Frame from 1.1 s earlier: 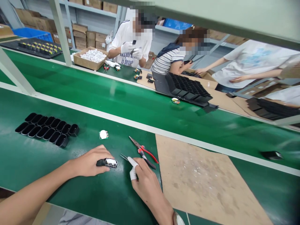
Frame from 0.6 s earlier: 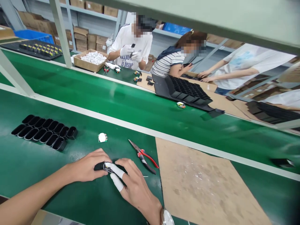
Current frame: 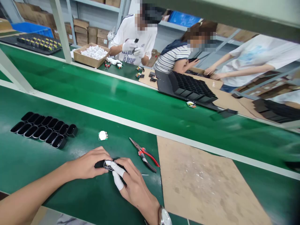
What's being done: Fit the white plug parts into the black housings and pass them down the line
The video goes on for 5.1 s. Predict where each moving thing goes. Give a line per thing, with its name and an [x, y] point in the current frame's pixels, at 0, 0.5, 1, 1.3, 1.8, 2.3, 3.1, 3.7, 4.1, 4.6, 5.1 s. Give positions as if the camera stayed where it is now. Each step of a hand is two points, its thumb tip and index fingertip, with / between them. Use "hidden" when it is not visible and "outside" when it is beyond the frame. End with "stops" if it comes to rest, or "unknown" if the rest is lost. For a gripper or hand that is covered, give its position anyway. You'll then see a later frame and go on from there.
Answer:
black housing with white plug insert: [104, 165] [103, 166] [107, 165] [107, 165] [105, 158] [105, 158] [105, 159] [105, 160] [104, 160] [103, 160] [106, 160]
metal tweezers: [142, 174] [142, 174] [128, 173] [128, 172] [115, 167] [114, 166] [114, 164] [126, 160] [140, 167] stops
left hand: [107, 170]/[113, 164] [108, 169]/[113, 165] [107, 169]/[113, 164] [110, 169]/[115, 158] [107, 160]/[110, 153] [105, 159]/[109, 154] [108, 161]/[110, 155] [109, 162]/[111, 156] stops
right hand: [118, 173]/[109, 162] [119, 173]/[108, 162] [130, 175]/[125, 164] [137, 179]/[131, 171] [126, 182]/[116, 172] [124, 180]/[114, 166] [127, 179]/[117, 176] [135, 173]/[126, 163] [120, 170]/[112, 164] [115, 166]/[106, 159] [119, 166]/[116, 157]

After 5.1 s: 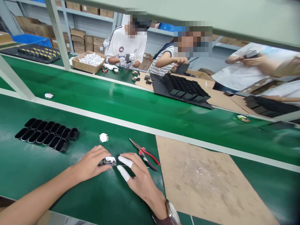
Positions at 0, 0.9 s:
left hand: [110, 166]/[112, 159] [107, 164]/[108, 166]
right hand: [121, 166]/[117, 158] [127, 155]/[122, 153]

